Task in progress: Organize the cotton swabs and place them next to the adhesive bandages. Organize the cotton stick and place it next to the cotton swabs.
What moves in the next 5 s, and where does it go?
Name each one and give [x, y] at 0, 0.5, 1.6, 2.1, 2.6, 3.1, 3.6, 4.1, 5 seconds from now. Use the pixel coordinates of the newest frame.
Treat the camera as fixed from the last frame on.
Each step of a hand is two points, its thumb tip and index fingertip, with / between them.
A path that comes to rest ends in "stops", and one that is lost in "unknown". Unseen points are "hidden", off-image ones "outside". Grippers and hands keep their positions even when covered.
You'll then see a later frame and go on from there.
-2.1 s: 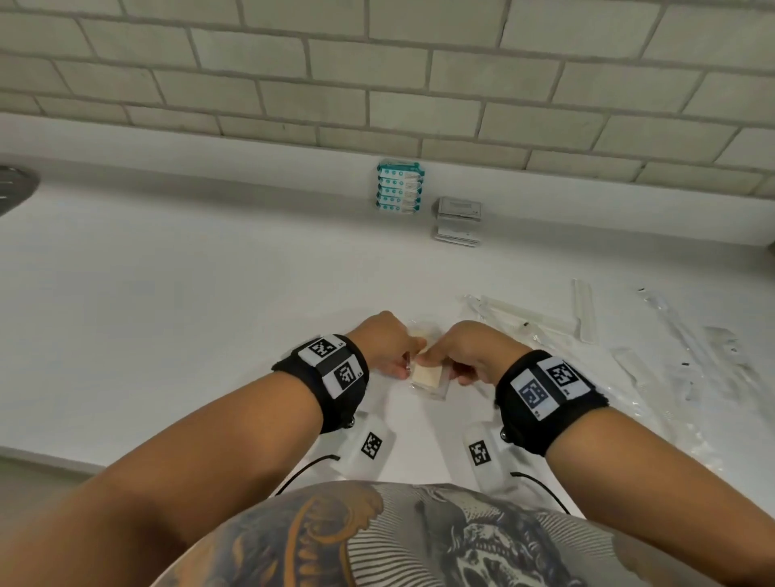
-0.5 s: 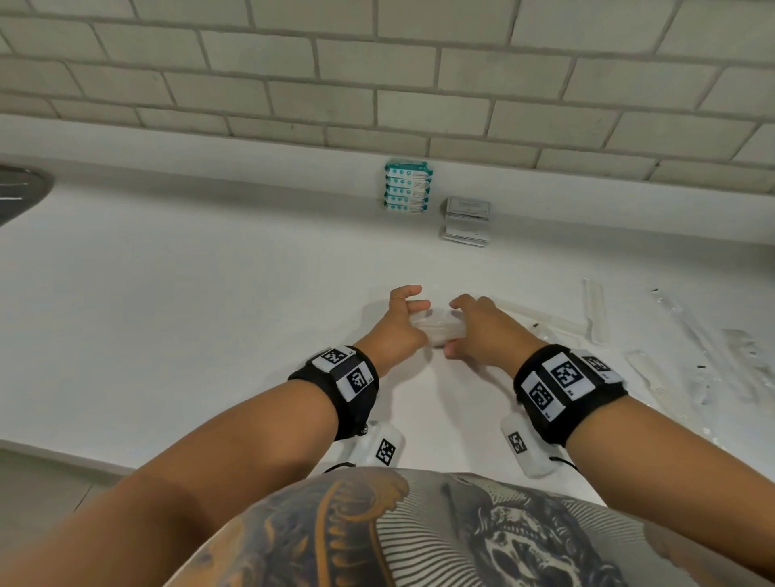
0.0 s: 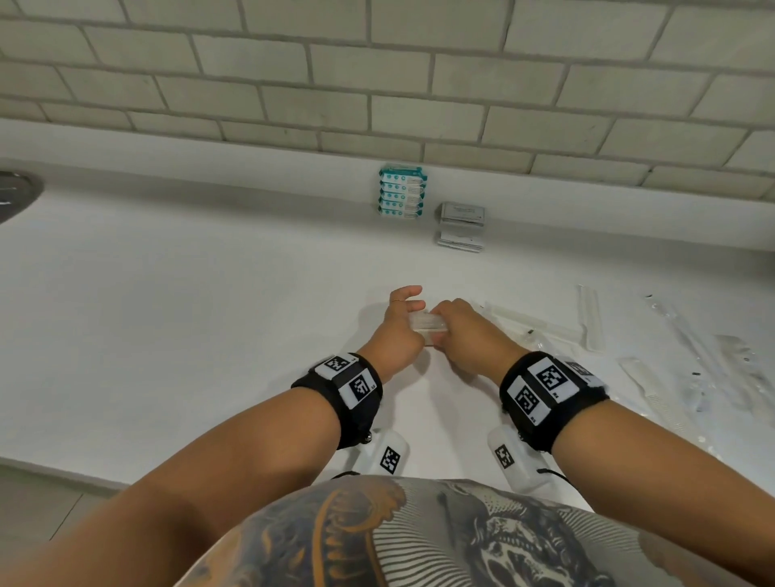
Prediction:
clear packs of cotton swabs: [427, 323] [437, 313] [450, 273] stops
wrapped long cotton stick: hidden hidden hidden [519, 351] [521, 370] [630, 331] [676, 416] [626, 387] [546, 340]
wrapped long cotton stick: hidden hidden hidden [566, 357] [587, 353] [669, 387] [694, 455] [705, 466] [577, 352]
left hand: [426, 340]/[419, 293] [423, 318]/[436, 280] [453, 261]/[443, 267] [523, 309]/[511, 302] [533, 366]/[517, 339] [617, 343]/[610, 347] [688, 405]/[658, 399] [748, 447]/[713, 430] [559, 388]/[547, 352]
right hand: [433, 335]/[432, 322] [433, 318]/[433, 315] [462, 263]/[470, 268] [565, 320]/[557, 323] [626, 379]/[619, 374] [682, 425]/[706, 424] outside [725, 375]/[741, 365] [614, 377]/[580, 338]

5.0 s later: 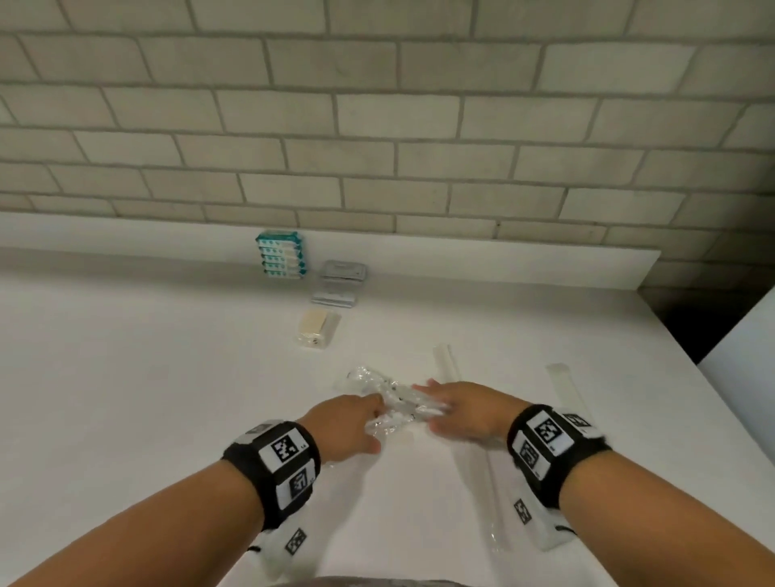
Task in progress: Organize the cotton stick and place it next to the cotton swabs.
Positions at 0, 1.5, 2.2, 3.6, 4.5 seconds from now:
wrapped long cotton stick: [378, 393] [378, 352] [388, 368] [389, 293] [388, 296]
wrapped long cotton stick: [409, 403] [417, 383] [418, 385] [399, 290] [399, 293]
wrapped long cotton stick: hidden [470, 350] [470, 350] hidden [439, 299]
left hand: [382, 443]/[384, 405] [365, 386]/[360, 371] [370, 406]/[352, 379] [390, 327]/[396, 320] [408, 340]/[407, 310]
right hand: [432, 428]/[413, 388] [428, 429]/[437, 424] [422, 431]/[421, 405] [402, 326]/[402, 302] [448, 319]/[442, 317]

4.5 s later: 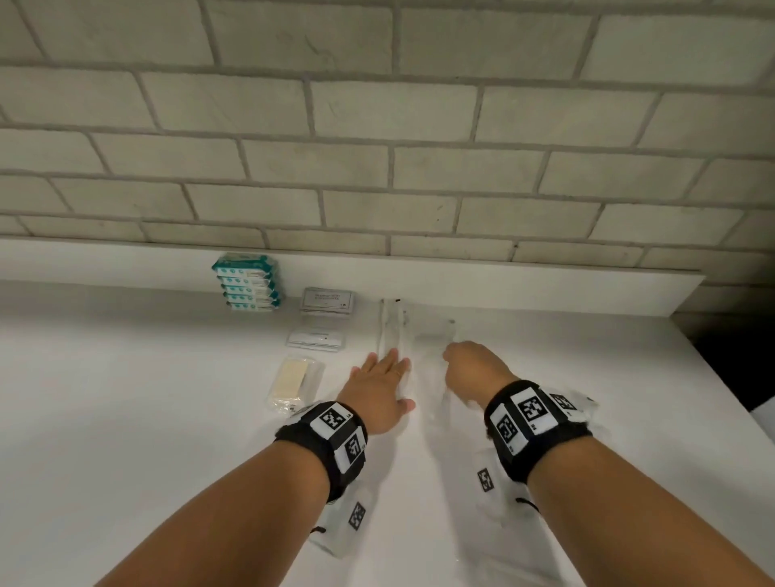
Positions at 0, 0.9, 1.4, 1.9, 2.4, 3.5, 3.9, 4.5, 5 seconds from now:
wrapped long cotton stick: [448, 345] [413, 339] stops
wrapped long cotton stick: [541, 439] [541, 439] [518, 438] [479, 368] [463, 341] [430, 341] stops
wrapped long cotton stick: hidden hidden hidden hidden hidden [564, 456] [515, 396] [456, 347] [450, 347]
left hand: [411, 399]/[407, 356] [399, 410]/[426, 366] [396, 414]/[427, 367] [394, 414]/[426, 369] [395, 415]/[425, 368] [417, 413]/[455, 377] [412, 412]/[448, 370] stops
right hand: [461, 372]/[451, 363] [547, 361]/[553, 367] [519, 404]/[512, 358] [478, 392]/[486, 398] [491, 379]/[491, 375] [564, 395]/[571, 384] [518, 381]/[525, 353] [473, 349]/[467, 327] [462, 376]/[456, 342]

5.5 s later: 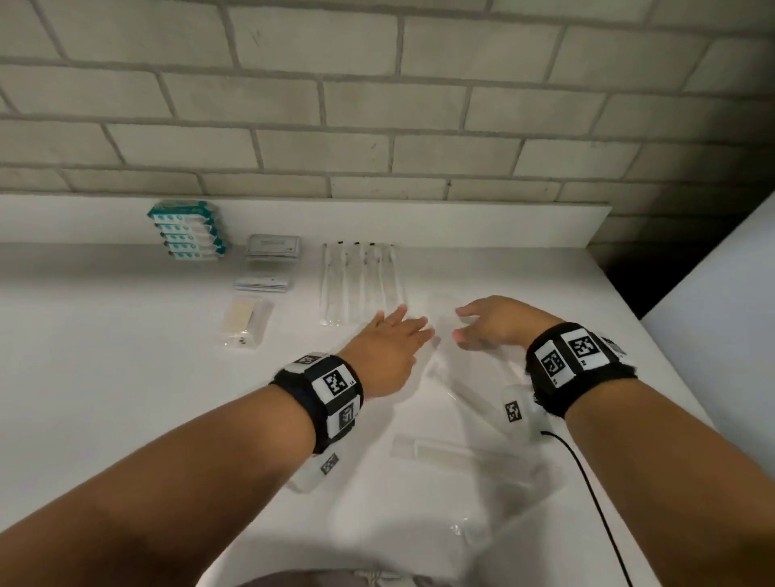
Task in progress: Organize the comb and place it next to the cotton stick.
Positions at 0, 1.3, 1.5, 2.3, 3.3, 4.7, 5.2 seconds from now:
wrapped white comb: hidden [459, 412] [473, 441] [442, 462] [485, 351] [444, 287] [443, 280]
wrapped white comb: [460, 458] [474, 467] [488, 464] [511, 431] [566, 368] [477, 281] [491, 278]
left hand: [410, 355]/[434, 324] [430, 426]/[427, 425] [480, 477]/[460, 438] [421, 496]/[426, 454] [507, 375]/[499, 362] [455, 314]/[457, 288] [460, 317]/[454, 287]
right hand: [453, 335]/[460, 311] [542, 473]/[538, 473] [555, 388]/[559, 375] [525, 475]/[520, 434] [592, 357]/[600, 355] [492, 315]/[467, 288] [539, 374]/[558, 366]

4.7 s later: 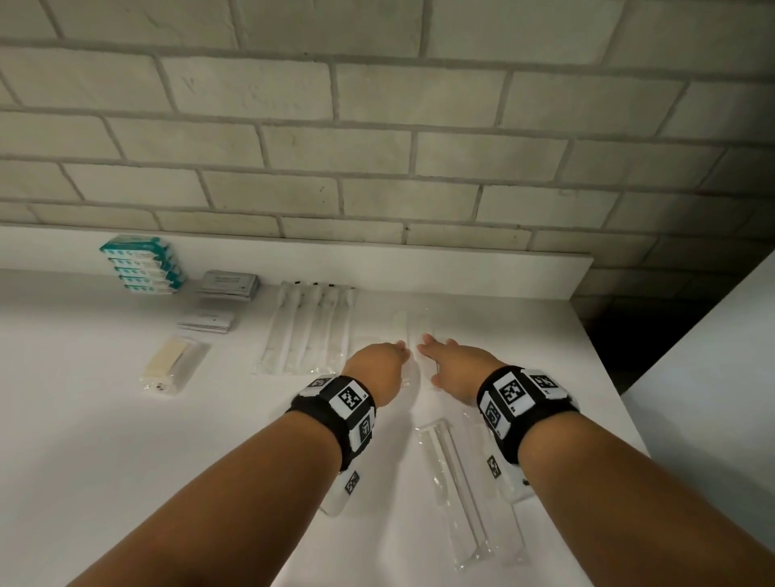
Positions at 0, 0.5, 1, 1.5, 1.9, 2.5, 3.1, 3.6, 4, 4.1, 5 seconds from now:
wrapped white comb: [499, 502] [498, 488] [468, 378] [452, 351] [458, 341] stops
wrapped white comb: [460, 490] [460, 490] [460, 490] [460, 490] [459, 491] [493, 374] [481, 345] [489, 349] stops
wrapped white comb: [447, 494] [447, 494] [447, 494] [447, 494] [447, 494] [447, 494] [447, 494] [447, 494] [518, 476] [537, 468] [509, 354]
left hand: [397, 371]/[407, 340] [400, 375]/[403, 339] [398, 368]/[408, 334] [429, 378]/[428, 349] [426, 377]/[427, 353] [426, 377]/[428, 352] [459, 377]/[455, 346] stops
right hand: [439, 374]/[418, 340] [477, 453]/[505, 444] [472, 410]/[463, 365] [466, 384]/[450, 346] [417, 453]/[442, 423] [503, 402]/[493, 363] [490, 380]/[476, 348] [466, 395]/[475, 387] [528, 475]/[544, 477] [544, 467]/[561, 472] [525, 377]/[508, 343]

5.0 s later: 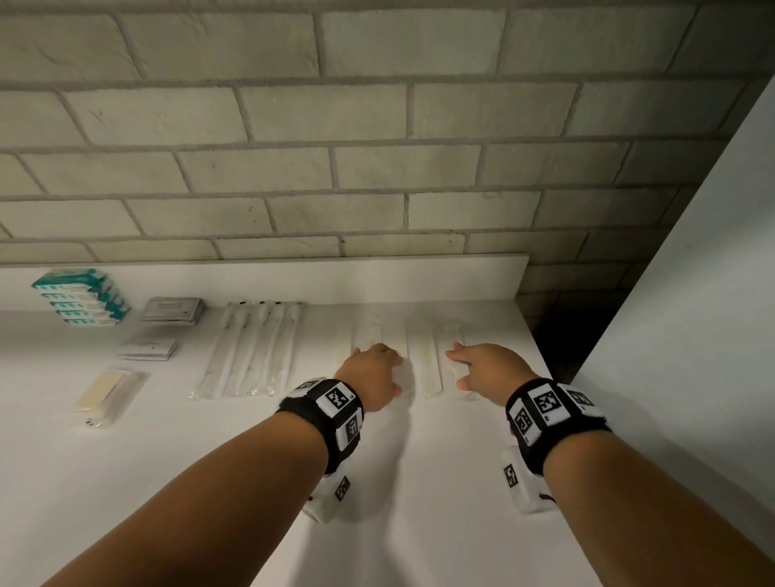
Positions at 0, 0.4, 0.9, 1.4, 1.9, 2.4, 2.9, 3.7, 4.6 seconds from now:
wrapped white comb: [425, 358] [425, 358] [425, 358] [425, 358] [423, 354] [421, 336] [419, 333] [418, 334] [424, 344]
wrapped white comb: [455, 357] [457, 358] [459, 357] [459, 350] [451, 336] [451, 336] [451, 336] [451, 336] [454, 351]
left hand: [397, 385]/[398, 356] [422, 377]/[421, 351] [436, 384]/[432, 357] [396, 381]/[397, 353] [397, 375]/[397, 349] [369, 375]/[374, 351] [342, 364]/[352, 338] [362, 371]/[373, 351] [423, 396]/[434, 368]
right hand: [464, 379]/[448, 346] [466, 386]/[458, 351] [470, 385]/[461, 351] [451, 372]/[447, 352] [445, 379]/[443, 378] [421, 377]/[418, 377] [403, 374]/[389, 365] [417, 375]/[400, 360] [482, 373]/[459, 351]

